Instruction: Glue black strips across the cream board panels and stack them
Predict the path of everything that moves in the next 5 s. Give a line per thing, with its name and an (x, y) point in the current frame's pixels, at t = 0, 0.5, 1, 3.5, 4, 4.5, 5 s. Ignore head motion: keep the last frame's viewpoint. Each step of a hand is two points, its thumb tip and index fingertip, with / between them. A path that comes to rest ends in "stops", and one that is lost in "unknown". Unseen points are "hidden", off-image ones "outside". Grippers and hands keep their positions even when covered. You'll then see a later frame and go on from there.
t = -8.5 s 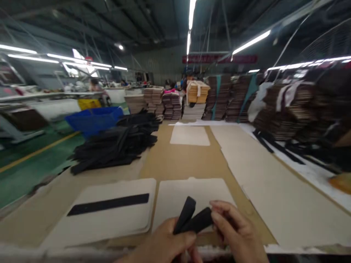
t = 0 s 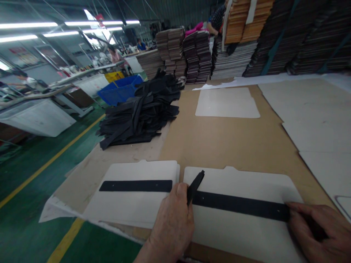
bunch of black strips: (192, 190) (192, 190) (194, 187) (77, 206) (92, 171) (113, 124) (186, 110)
black strip: (237, 204) (236, 204) (237, 202) (136, 187) stops
cream board panel: (241, 206) (241, 206) (241, 206) outside hidden hidden hidden
cream board panel: (225, 94) (225, 94) (225, 94) (225, 94) (225, 94) (225, 94) (222, 86)
left hand: (185, 201)/(190, 195) (185, 199)/(189, 194) (185, 199)/(191, 189) (52, 232)/(84, 200) unknown

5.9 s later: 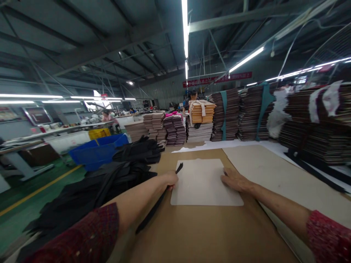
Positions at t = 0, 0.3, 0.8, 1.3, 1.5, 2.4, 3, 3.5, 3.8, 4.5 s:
bunch of black strips: (166, 189) (160, 225) outside outside hidden hidden hidden hidden hidden outside
cream board panel: (205, 191) (217, 242) outside outside outside stops
cream board panel: (201, 168) (207, 195) (225, 258) outside outside stops
left hand: (183, 179)/(180, 180) (181, 209)/(178, 212) outside outside unknown
right hand: (222, 176)/(222, 173) (236, 211)/(233, 200) outside outside unknown

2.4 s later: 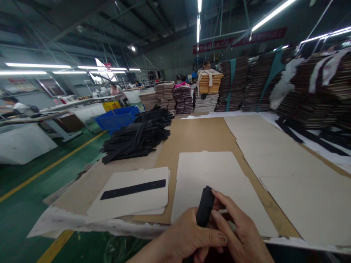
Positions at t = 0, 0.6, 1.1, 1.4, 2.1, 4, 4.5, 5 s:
bunch of black strips: (203, 210) (206, 213) (203, 215) (177, 219) (176, 196) (182, 195) (184, 195) (191, 206)
black strip: hidden (214, 206) (216, 222) (228, 218) (213, 191) (212, 191) stops
left hand: (227, 243)/(224, 246) (231, 244)/(227, 250) (223, 238)/(220, 242) (190, 232)/(188, 239) (181, 195)/(179, 191) (178, 201)/(183, 190) (179, 200)/(183, 190) (174, 210)/(192, 195)
right hand: (217, 212)/(210, 195) (225, 213)/(218, 200) (228, 224)/(228, 240) (269, 214)/(268, 219) (250, 196)/(249, 196) unknown

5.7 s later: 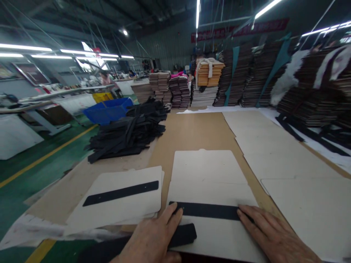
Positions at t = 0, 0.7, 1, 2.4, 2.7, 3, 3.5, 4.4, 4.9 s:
bunch of black strips: (178, 236) (170, 143) (179, 105) (199, 129) (184, 156) (172, 204) (193, 221) (163, 219) (168, 217)
black strip: (207, 210) (202, 143) (198, 102) (199, 121) stops
black strip: hidden hidden hidden hidden hidden hidden (207, 224) (202, 207) (205, 204)
cream board panel: (211, 216) (204, 142) (200, 101) (200, 122) stops
cream board panel: (206, 166) (206, 166) (206, 166) (206, 166) (206, 185) (206, 209) stops
left hand: (174, 258)/(182, 211) (160, 146)/(169, 153) (171, 107)/(177, 107) (188, 133)/(191, 134) (186, 164)/(182, 164) (188, 222)/(189, 216) (218, 243)/(218, 257) (173, 217)/(172, 211) (174, 214)/(173, 208)

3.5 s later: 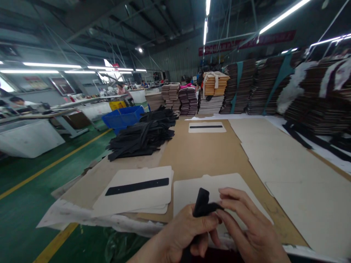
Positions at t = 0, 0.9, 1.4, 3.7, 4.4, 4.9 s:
bunch of black strips: (200, 206) (173, 209) (177, 208) (184, 206) (191, 223) (189, 192)
black strip: (212, 208) (208, 201) (211, 199) (216, 198) (212, 199) (211, 184)
cream board panel: (217, 196) (217, 196) (217, 196) (217, 196) (217, 196) (215, 178)
left hand: (221, 221)/(221, 236) (182, 207)/(181, 203) (183, 205)/(182, 202) (178, 212)/(183, 199) (174, 220)/(192, 202) unknown
right hand: (222, 214)/(215, 207) (247, 193)/(242, 193) (245, 192)/(242, 191) unknown

